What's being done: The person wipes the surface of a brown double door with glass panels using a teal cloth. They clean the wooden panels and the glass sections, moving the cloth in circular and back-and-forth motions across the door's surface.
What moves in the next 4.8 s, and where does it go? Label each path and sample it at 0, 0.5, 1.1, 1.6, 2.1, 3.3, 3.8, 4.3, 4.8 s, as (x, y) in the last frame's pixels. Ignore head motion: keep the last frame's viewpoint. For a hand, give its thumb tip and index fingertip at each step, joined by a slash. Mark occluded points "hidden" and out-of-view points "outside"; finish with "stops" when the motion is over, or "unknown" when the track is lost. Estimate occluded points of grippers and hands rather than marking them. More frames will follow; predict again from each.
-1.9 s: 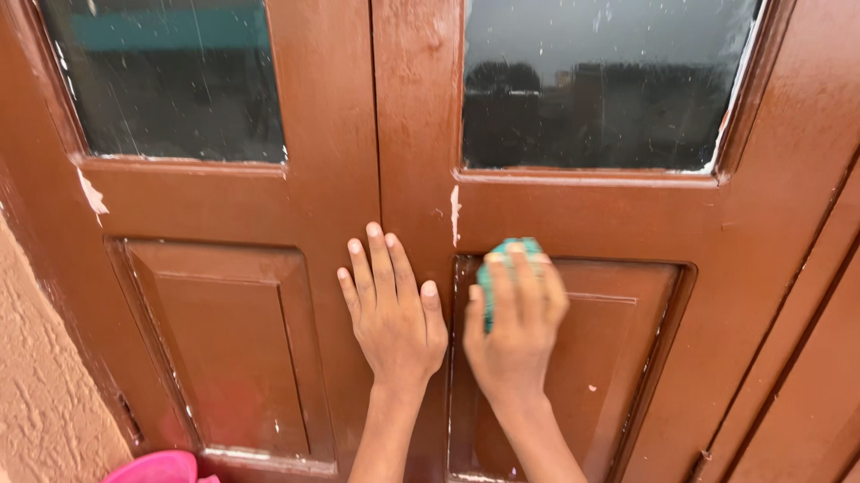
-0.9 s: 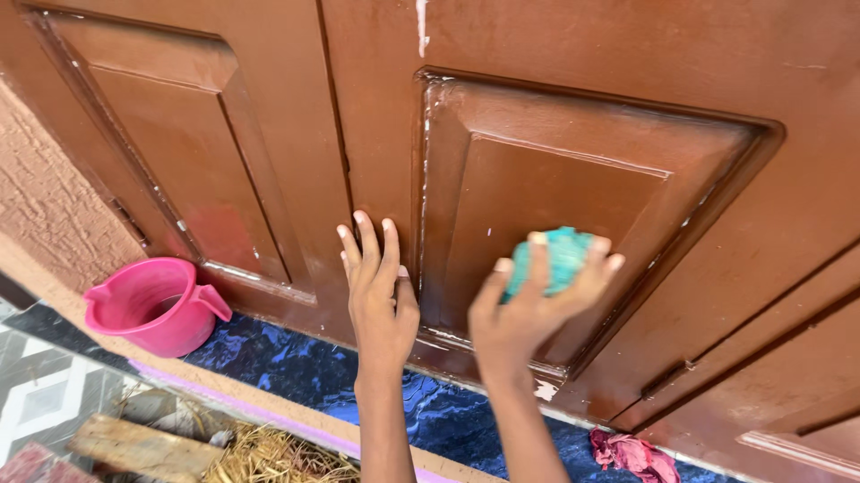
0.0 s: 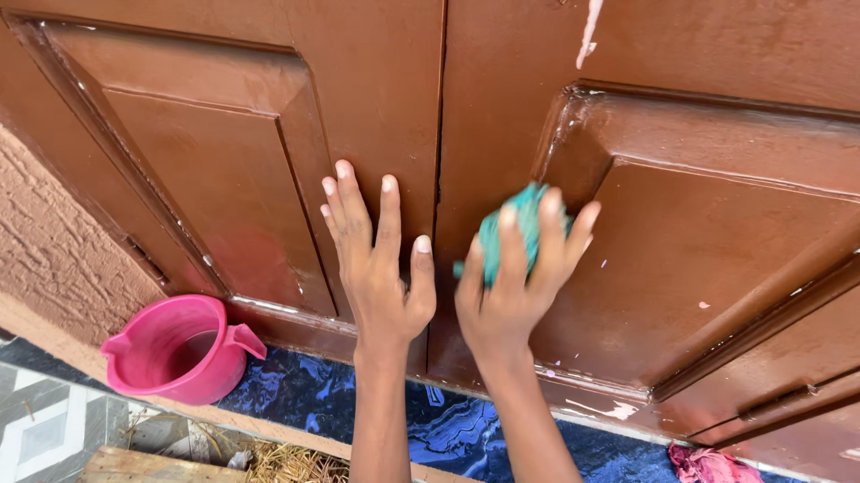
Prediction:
teal cloth: (515, 235) (466, 275) (460, 230) (437, 180) (433, 155) outside hidden hidden hidden
left hand: (419, 237)/(386, 179) (364, 229)/(356, 176) (345, 241)/(357, 180) (326, 205)/(300, 141) (311, 216)/(281, 155) outside unknown
right hand: (478, 239)/(505, 211) (436, 275)/(425, 250) (436, 239)/(421, 201) (432, 209)/(422, 171) (417, 180)/(421, 174) (736, 18)/outside unknown

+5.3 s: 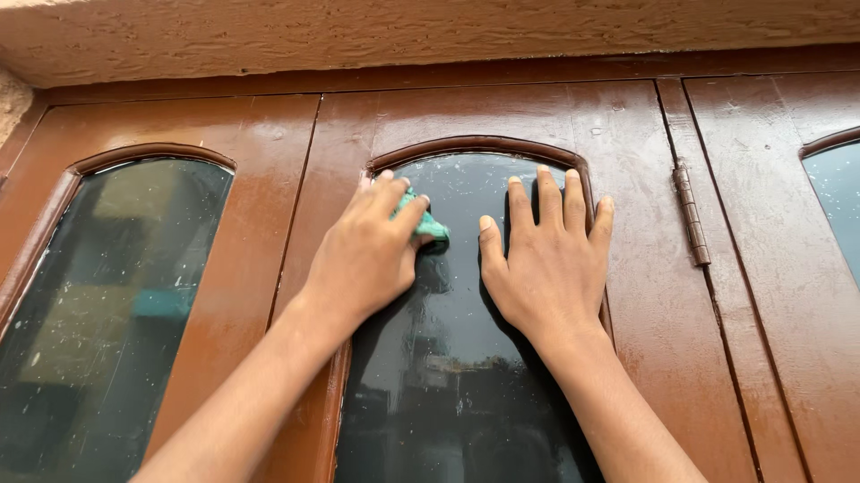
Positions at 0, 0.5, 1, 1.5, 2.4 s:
teal cloth: (419, 219) (397, 166) (358, 196) (309, 258) (303, 280)
left hand: (414, 231)/(412, 198) (388, 180)/(392, 145) (361, 209)/(360, 177) (315, 281)/(316, 236) (301, 303)/(308, 263)
right hand: (494, 222)/(524, 176) (496, 231)/(528, 204) (491, 264)/(517, 230) (450, 311)/(466, 273) (311, 361)/(322, 327)

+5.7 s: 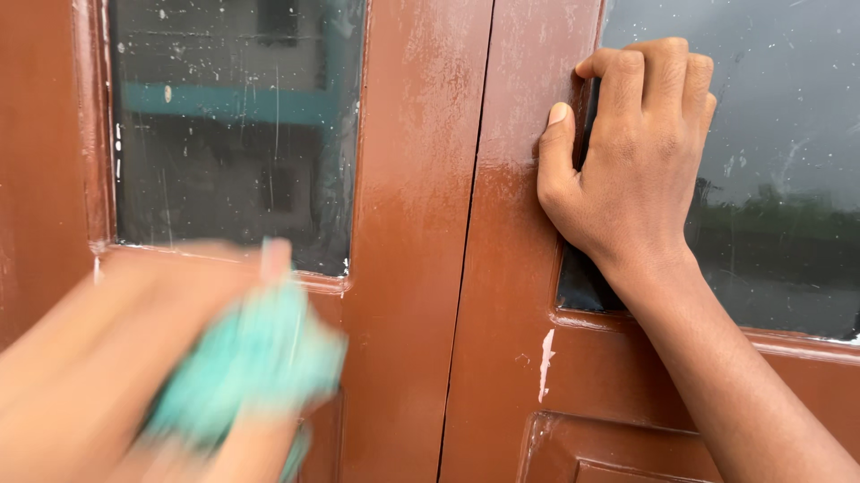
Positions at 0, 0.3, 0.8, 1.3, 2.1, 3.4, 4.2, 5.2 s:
teal cloth: (249, 369) (439, 7) (519, 181) (604, 340) (523, 376) outside outside outside
left hand: (237, 176)/(139, 94) (445, 37)/outside (491, 180)/(492, 113) (571, 320)/(589, 264) (511, 346)/(526, 285) outside/(658, 441) outside outside
right hand: (574, 122)/(591, 90) (572, 121)/(597, 84) (595, 206)/(623, 170) (702, 390)/(736, 370) (500, 378)/(547, 340) outside outside outside

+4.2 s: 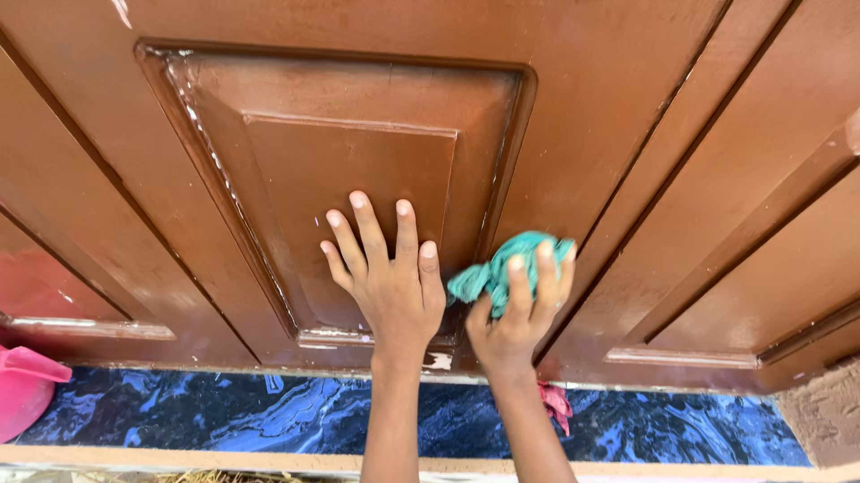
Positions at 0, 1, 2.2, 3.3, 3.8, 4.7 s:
teal cloth: (517, 271) (507, 248) (806, 128) outside outside hidden
left hand: (425, 244)/(403, 200) (414, 248)/(399, 202) (623, 135)/(636, 21) outside outside unknown
right hand: (508, 274)/(522, 240) (471, 232)/(518, 213) (739, 124)/(824, 71) outside outside unknown

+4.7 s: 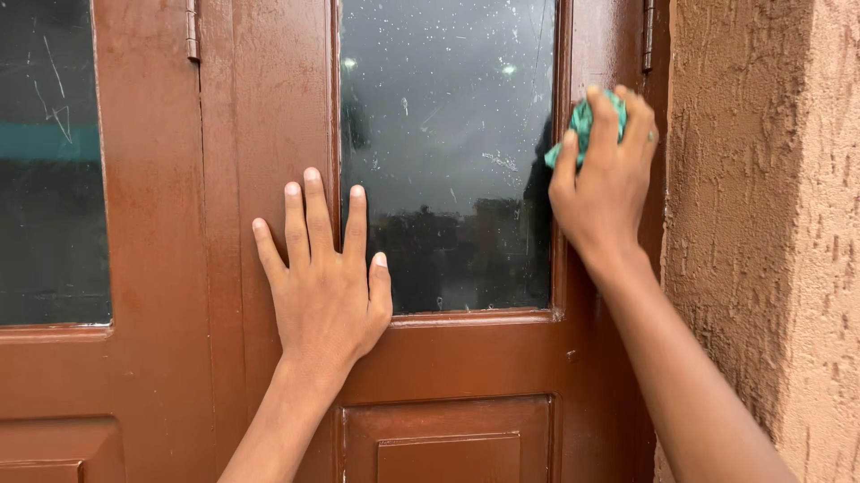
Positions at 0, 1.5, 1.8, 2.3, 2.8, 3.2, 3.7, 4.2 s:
teal cloth: (591, 126) (289, 345) (255, 349) (323, 388) (315, 459) outside outside outside
left hand: (379, 259)/(356, 189) (180, 387)/(176, 328) (167, 420)/(169, 363) (174, 431)/(170, 373) (212, 452)/(195, 397) outside/(233, 459) outside outside
right hand: (576, 149)/(598, 106) (270, 383)/(250, 339) (241, 385)/(220, 344) (305, 402)/(302, 373) (299, 480)/(308, 459) outside outside outside

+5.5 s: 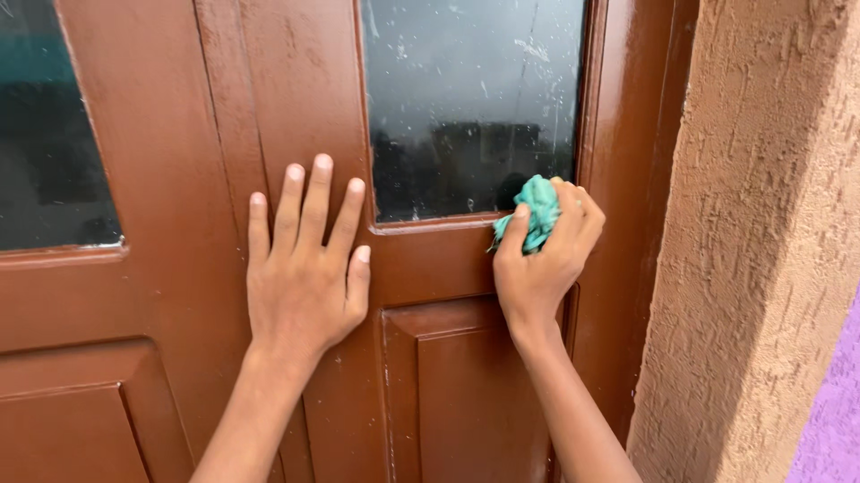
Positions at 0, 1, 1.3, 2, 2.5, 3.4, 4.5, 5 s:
teal cloth: (532, 215) outside outside outside outside outside outside (498, 155)
left hand: (362, 248)/(356, 179) (345, 58)/outside (334, 35)/outside outside outside outside (370, 50)/outside (386, 152)/(356, 76)
right hand: (515, 208)/(546, 179) (463, 7)/outside outside outside outside outside (564, 15)/outside (477, 182)/(491, 146)

